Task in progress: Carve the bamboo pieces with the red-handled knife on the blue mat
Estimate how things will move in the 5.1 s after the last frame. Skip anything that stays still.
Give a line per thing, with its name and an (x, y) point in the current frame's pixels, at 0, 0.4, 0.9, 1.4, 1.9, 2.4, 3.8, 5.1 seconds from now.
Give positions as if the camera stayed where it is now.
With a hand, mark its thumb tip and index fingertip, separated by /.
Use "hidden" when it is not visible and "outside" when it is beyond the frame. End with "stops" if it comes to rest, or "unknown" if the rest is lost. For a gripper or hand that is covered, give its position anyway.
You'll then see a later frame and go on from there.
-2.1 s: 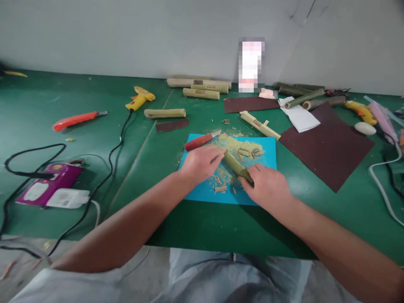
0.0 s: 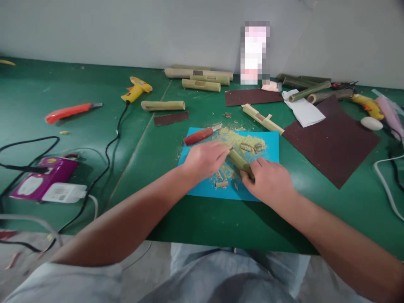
left hand: (227, 153)/(231, 151) (222, 146)/(224, 145) (222, 147)/(225, 146) (227, 150)/(229, 148) (229, 151)/(231, 152) (230, 154)/(231, 156) (228, 155)/(231, 154) unknown

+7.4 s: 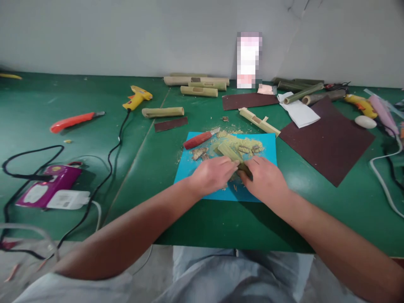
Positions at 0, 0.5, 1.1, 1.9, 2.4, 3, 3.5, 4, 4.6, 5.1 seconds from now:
small thin scraping blade: hidden (220, 145) (237, 164) hidden hidden hidden hidden (240, 166) (240, 167) (225, 146)

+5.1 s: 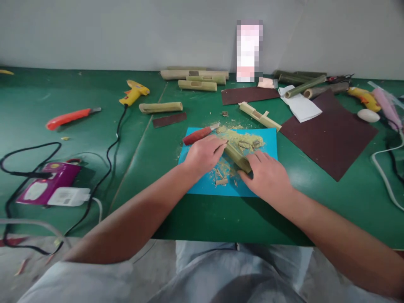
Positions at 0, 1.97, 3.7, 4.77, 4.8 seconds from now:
left hand: (223, 143)/(226, 142) (227, 146)/(229, 144) (236, 159)/(237, 156) (232, 154)/(235, 151) (234, 156)/(237, 153)

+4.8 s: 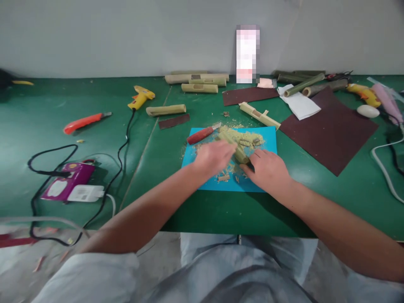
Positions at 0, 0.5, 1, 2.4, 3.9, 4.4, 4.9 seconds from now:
green bamboo tube: (238, 151) (234, 148) (236, 151) (234, 150) (230, 147) (232, 146) (235, 150)
small thin scraping blade: hidden (242, 158) hidden (221, 139) (238, 158) hidden hidden
left hand: (234, 154)/(237, 152) (234, 154)/(238, 151) (229, 144)/(231, 145) (220, 141)/(226, 138) (229, 152)/(234, 151) unknown

